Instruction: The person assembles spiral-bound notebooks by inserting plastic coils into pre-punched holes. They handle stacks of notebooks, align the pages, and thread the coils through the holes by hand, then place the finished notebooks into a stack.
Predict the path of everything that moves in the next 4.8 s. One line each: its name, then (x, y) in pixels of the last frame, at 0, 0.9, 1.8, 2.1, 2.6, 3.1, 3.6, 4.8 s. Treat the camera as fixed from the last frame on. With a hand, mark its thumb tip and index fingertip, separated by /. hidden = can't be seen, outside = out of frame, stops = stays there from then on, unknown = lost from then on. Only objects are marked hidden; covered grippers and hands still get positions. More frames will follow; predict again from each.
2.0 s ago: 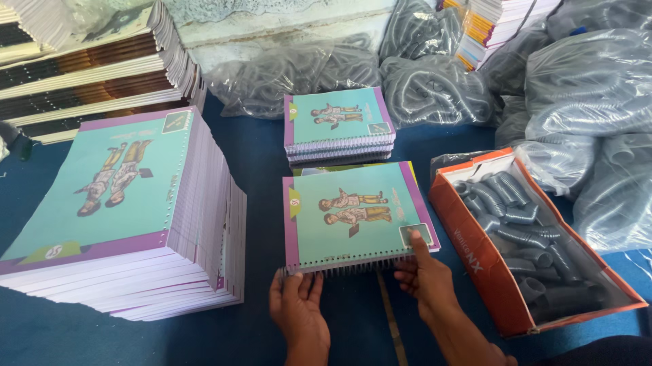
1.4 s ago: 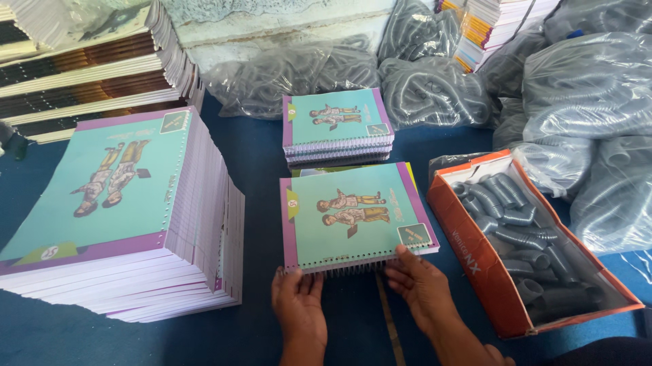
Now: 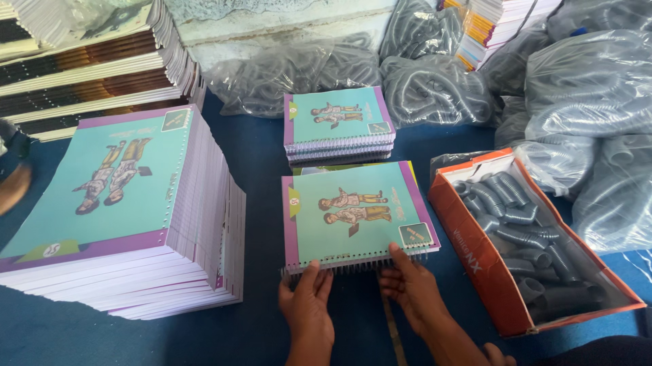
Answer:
left hand: (314, 262)/(300, 265) (313, 261)/(316, 265) (306, 257)/(302, 265) (338, 266)/(316, 253) (318, 257)/(324, 258) (298, 257)/(298, 270) (297, 259)/(290, 268) (312, 270)/(297, 257)
right hand: (394, 247)/(388, 264) (425, 239)/(408, 259) (396, 255)/(393, 243) (398, 246)/(397, 256) (388, 255)/(389, 252) (402, 253)/(399, 247) (413, 247)/(400, 249) (432, 245)/(415, 251)

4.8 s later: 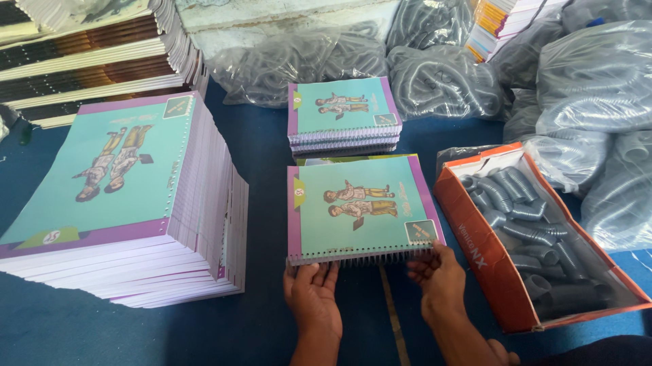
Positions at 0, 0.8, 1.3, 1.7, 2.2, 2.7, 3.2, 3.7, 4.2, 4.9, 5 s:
left hand: (315, 264)/(299, 250) (299, 262)/(293, 252) (292, 253)/(300, 255) (293, 253)/(302, 262) (301, 258)/(310, 253) (303, 257)/(309, 252) (298, 258)/(302, 254) (298, 259)/(308, 264) (289, 264)/(297, 268) (299, 264)/(287, 260) (312, 260)/(299, 252)
right hand: (438, 241)/(420, 246) (411, 237)/(409, 247) (404, 246)/(403, 239) (415, 238)/(404, 242) (411, 237)/(402, 251) (416, 236)/(409, 250) (439, 233)/(423, 253) (430, 232)/(420, 250) (461, 234)/(435, 252) (437, 237)/(433, 238) (438, 230)/(432, 246)

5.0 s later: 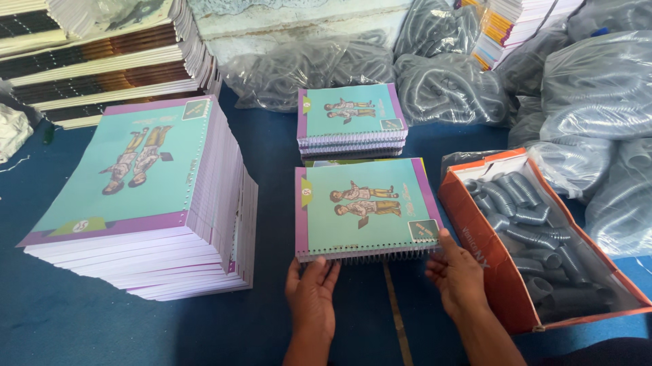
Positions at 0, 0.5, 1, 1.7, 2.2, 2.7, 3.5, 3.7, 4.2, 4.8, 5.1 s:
teal and purple spiral notebook: (368, 207) (367, 205) (368, 206) (368, 207) (368, 200) (362, 253) stops
left hand: (320, 256)/(307, 249) (311, 247)/(317, 248) (351, 261)/(345, 252) (372, 271)/(376, 250) (370, 235)/(373, 217) (356, 248)/(357, 225) (357, 251)/(354, 231) (354, 248)/(354, 224) (438, 235)/(436, 225) stops
right hand: (442, 230)/(436, 246) (435, 236)/(422, 244) (401, 248)/(400, 245) (420, 240)/(398, 257) (468, 239)/(446, 262) (429, 248)/(431, 228) (446, 250)/(449, 234) (451, 245)/(444, 236) (449, 242)/(439, 233) (451, 240)/(437, 231) (449, 241)/(438, 239)

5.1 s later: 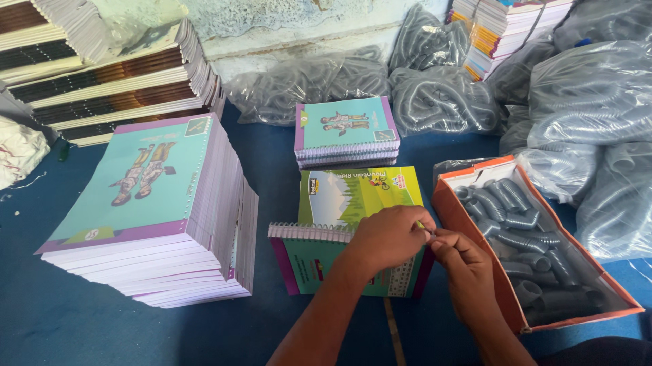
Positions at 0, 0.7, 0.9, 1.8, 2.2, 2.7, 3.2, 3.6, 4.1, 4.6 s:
teal and purple spiral notebook: (352, 260) (351, 263) (351, 263) (351, 259) (351, 259) (350, 262) (350, 264) (351, 262) (350, 261) (329, 279)
left hand: (427, 235)/(426, 231) (430, 242)/(424, 237) (432, 243)/(431, 243) (423, 242)/(429, 240) (423, 237)/(430, 229) (429, 256)/(431, 237) (430, 251)/(424, 240) (409, 248)/(423, 214) (345, 216)/(317, 221) (335, 233)/(287, 231)
right hand: (438, 245)/(428, 244) (437, 243)/(434, 252) (444, 240)/(436, 245) (445, 237)/(434, 237) (442, 235)/(434, 234) (438, 243)/(430, 244) (434, 241)/(439, 252) (428, 262)/(416, 228) (406, 260)/(408, 245) (370, 306)/(376, 286)

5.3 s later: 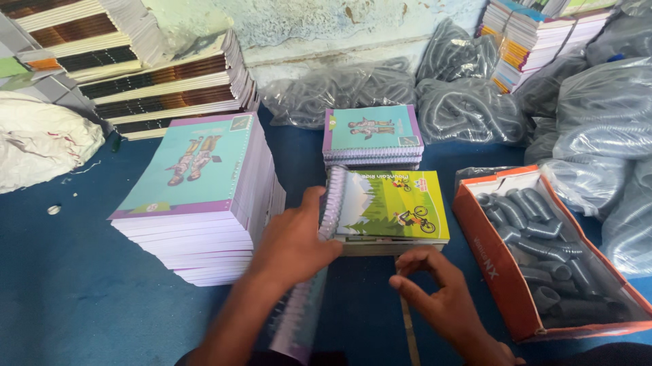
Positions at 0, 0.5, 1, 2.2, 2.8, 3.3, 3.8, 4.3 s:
teal and purple spiral notebook: (309, 269) (361, 256) (367, 258) stops
left hand: (333, 246)/(317, 192) (348, 244)/(364, 187) (363, 242)/(373, 221) (432, 251)/(432, 235) (432, 248)/(428, 234) (439, 248)/(438, 236) (436, 242)/(435, 231) (439, 241)/(437, 237)
right hand: (395, 284)/(401, 265) (410, 262)/(428, 231) (418, 259)/(424, 246) (428, 258)/(425, 241) (444, 250)/(435, 246) (445, 249)/(438, 249) (445, 248)/(438, 248) (447, 243)/(438, 248)

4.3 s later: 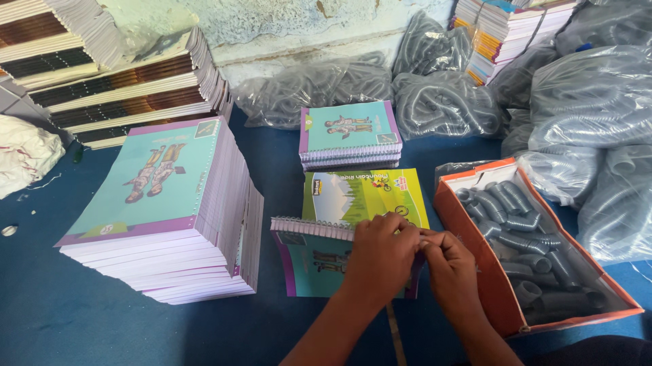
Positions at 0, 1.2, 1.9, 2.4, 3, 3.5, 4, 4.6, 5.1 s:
teal and purple spiral notebook: (349, 259) (350, 261) (350, 260) (353, 262) (352, 263) (353, 261) (351, 258) (366, 199) (370, 187)
left hand: (417, 242)/(415, 238) (410, 256)/(418, 245) (410, 246)/(420, 227) (416, 253)/(421, 234) (415, 252)/(423, 232) (374, 243)/(384, 214) (299, 242)/(290, 222) (302, 188)/(295, 176) (310, 183)/(304, 176)
right hand: (426, 242)/(418, 247) (434, 238)/(424, 239) (432, 237)/(420, 238) (432, 237)/(429, 242) (426, 240)/(424, 240) (409, 252)/(406, 241) (409, 247)/(405, 236) (438, 177)/(435, 160) (431, 175)/(431, 170)

